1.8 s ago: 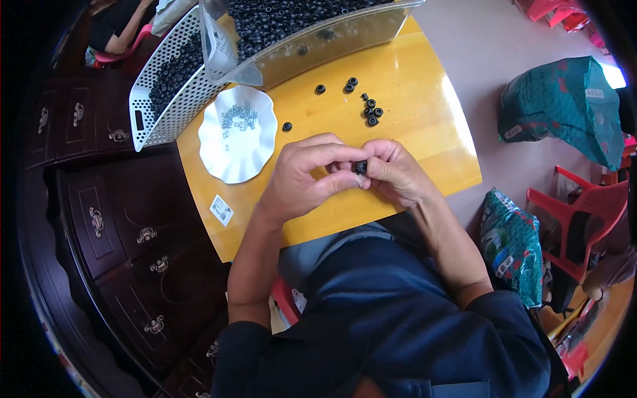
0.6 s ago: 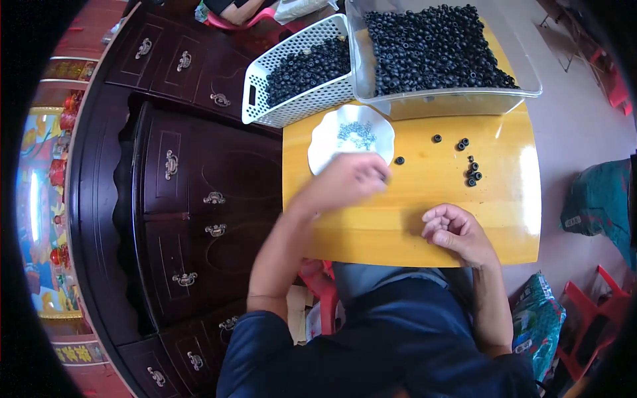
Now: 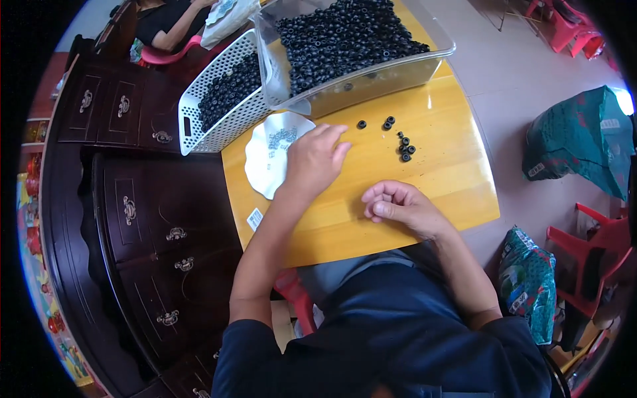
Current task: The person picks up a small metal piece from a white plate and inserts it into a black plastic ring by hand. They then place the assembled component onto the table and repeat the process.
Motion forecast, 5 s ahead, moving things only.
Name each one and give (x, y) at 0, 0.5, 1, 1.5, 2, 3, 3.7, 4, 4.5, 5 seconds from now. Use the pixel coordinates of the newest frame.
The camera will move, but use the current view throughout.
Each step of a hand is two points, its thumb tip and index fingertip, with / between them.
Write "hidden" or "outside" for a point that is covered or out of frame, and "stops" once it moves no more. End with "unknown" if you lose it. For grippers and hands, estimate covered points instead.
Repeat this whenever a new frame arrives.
black plastic ring: (361, 124) (375, 157) (376, 193) (380, 197) (374, 196) (387, 185) (395, 207) (390, 210) (390, 203) (391, 195)
small black plastic insert: (400, 134) (400, 134) (400, 134) (400, 134) (400, 134) (400, 134) (400, 134) (398, 136) (395, 138) (388, 148)
left hand: (344, 145)/(342, 130) (372, 162)/(370, 155) (358, 194)/(358, 177) (267, 168)/(261, 163) (270, 168)/(269, 165) (371, 188)/(371, 182) (379, 183)/(378, 175) (395, 147)/(400, 135) (393, 143)/(395, 136) (384, 154)/(384, 146)
right hand: (374, 206)/(365, 200) (389, 182)/(375, 185) (385, 187)/(376, 193) (386, 192)/(379, 193) (377, 196)/(370, 193) (391, 185)/(383, 179) (397, 205)/(387, 199) (396, 211)/(382, 205) (395, 204)/(381, 201) (396, 195)/(383, 191)

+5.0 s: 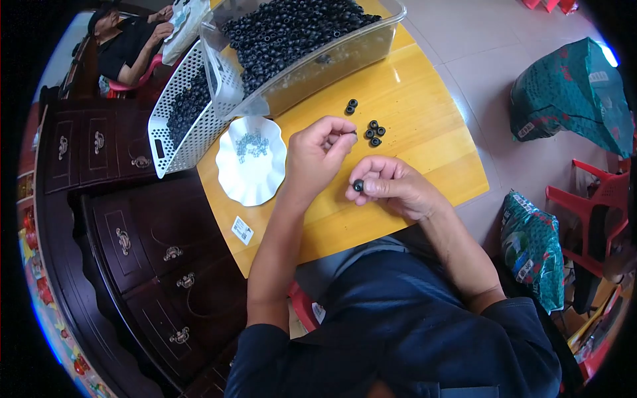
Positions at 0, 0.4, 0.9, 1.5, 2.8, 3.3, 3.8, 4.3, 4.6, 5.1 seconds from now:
black plastic ring: (358, 185) (362, 171) (361, 170) (361, 172) (356, 198) hidden hidden hidden hidden hidden
black plastic ring: (375, 142) (375, 142) (375, 142) (375, 142) (375, 142) (375, 142) (375, 142) (379, 145) (381, 147) (352, 160)
small black plastic insert: (354, 132) (349, 163) (354, 173) hidden hidden hidden hidden hidden hidden hidden
left hand: (352, 139)/(351, 131) (348, 168)/(342, 159) (352, 175)/(349, 169) (360, 181)/(349, 177) (364, 206)/(357, 192) (270, 171)/(268, 163) (211, 139)/(213, 129) (379, 156)/(380, 141) (375, 153)/(372, 143) (349, 166)/(348, 156)
right hand: (367, 183)/(354, 181) (371, 169)/(360, 165) (369, 170)/(357, 164) (367, 173)/(358, 165) (364, 197)/(370, 178) (359, 193)/(368, 180) (356, 188)/(365, 183) (376, 254)/(373, 247) (363, 225)/(365, 226) (367, 159)/(362, 154)

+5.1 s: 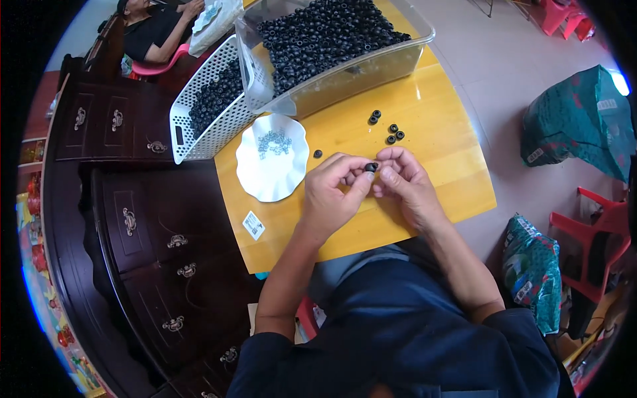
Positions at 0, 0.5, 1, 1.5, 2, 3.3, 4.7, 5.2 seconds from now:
black plastic ring: (371, 167) (378, 175) (370, 189) (368, 193) (371, 188) (415, 148) hidden hidden
small black plastic insert: hidden hidden hidden hidden (368, 189) (370, 161) stops
left hand: (367, 173)/(367, 163) (372, 185)/(370, 172) (364, 192)/(363, 185) (358, 196)/(358, 194) (363, 191)/(359, 188) (367, 166)/(367, 160) (287, 160)/(284, 158) (267, 166)/(264, 164)
right hand: (385, 167)/(380, 163) (383, 170)/(379, 169) (372, 186)/(374, 183) (373, 190)/(373, 189) (376, 187)/(382, 185) (424, 140)/(411, 139) unknown

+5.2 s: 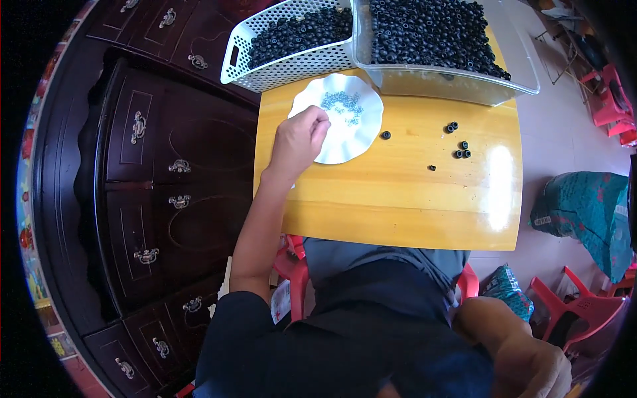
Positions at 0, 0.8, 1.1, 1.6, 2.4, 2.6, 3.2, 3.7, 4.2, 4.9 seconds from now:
black plastic ring: hidden (419, 204) (417, 209) (421, 212) (431, 208) (433, 208) (439, 202) stops
small black plastic insert: (432, 168) (432, 168) (432, 168) (432, 168) (432, 168) (432, 168) (432, 168) (435, 180) (439, 194) (438, 201)
small metal spring: hidden (395, 196) (415, 208) (420, 207) (427, 206) hidden hidden hidden hidden hidden
left hand: (326, 124)/(323, 121) (388, 195)/(390, 186) (411, 210)/(412, 207) (419, 212)/(419, 207) (423, 207)/(425, 203) (428, 208)/(430, 200) (424, 169)/(429, 155) (420, 172)/(426, 166) (433, 193)/(439, 187) (432, 202)/(435, 196)
right hand: outside (423, 208)/(420, 197) (423, 213)/(420, 202) (425, 216)/(424, 209) (438, 210)/(435, 203) (438, 210)/(436, 204) (445, 203)/(439, 191) (450, 200)/(442, 187) (449, 201)/(446, 192) (447, 203)/(445, 195)

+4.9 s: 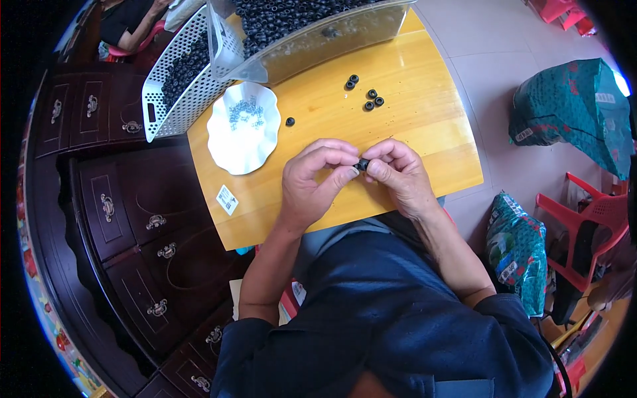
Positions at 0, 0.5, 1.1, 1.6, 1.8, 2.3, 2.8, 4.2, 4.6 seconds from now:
black plastic ring: (363, 164) (364, 184) (305, 145) (264, 119) (248, 109) hidden hidden hidden hidden
black plastic ring: (291, 121) (291, 121) (291, 121) (291, 121) (291, 121) (291, 121) (291, 121) (359, 165) (360, 164)
left hand: (352, 169)/(352, 162) (356, 198)/(368, 173) (364, 188)/(366, 177) (338, 179)/(340, 168) (247, 119)/(246, 104) (258, 121)/(254, 107) (292, 129)/(289, 118) (348, 169)/(342, 168) (347, 170)/(342, 163)
right hand: (370, 163)/(367, 155) (370, 182)/(386, 174) (370, 178)/(390, 173) (363, 184)/(375, 177) (362, 184)/(377, 177) (361, 181)/(376, 176) (359, 180)/(374, 176) (364, 163)/(357, 163) (366, 162)/(359, 162)

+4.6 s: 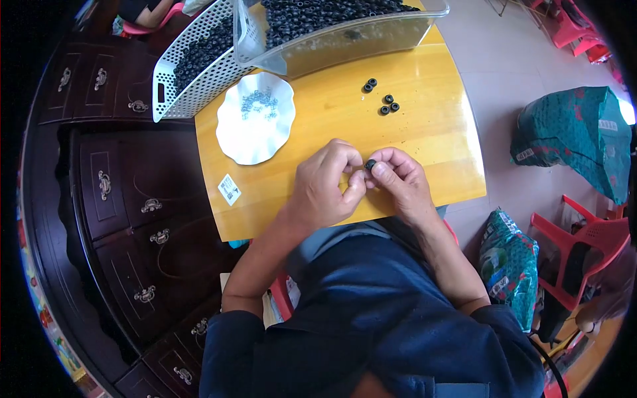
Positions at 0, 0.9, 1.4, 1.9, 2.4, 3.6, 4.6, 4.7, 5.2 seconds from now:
black plastic ring: (370, 165) (370, 165) (382, 154) (380, 157) (380, 158) (376, 160) (374, 161) (379, 158) (381, 155)
left hand: (358, 170)/(354, 163) (361, 164)/(356, 148) (335, 151)/(339, 136) (277, 130)/(278, 123) (271, 119)/(268, 116) (342, 162)/(343, 155) (349, 161)/(349, 147) (343, 154)/(344, 140) (347, 152)/(348, 142)
right hand: (377, 164)/(369, 164) (376, 165)/(369, 163) (386, 156)/(382, 154) (384, 158)/(380, 156) (382, 159)/(379, 157) (385, 162)/(378, 153) (381, 162)/(373, 155) (385, 160)/(377, 153) (391, 156)/(383, 149)

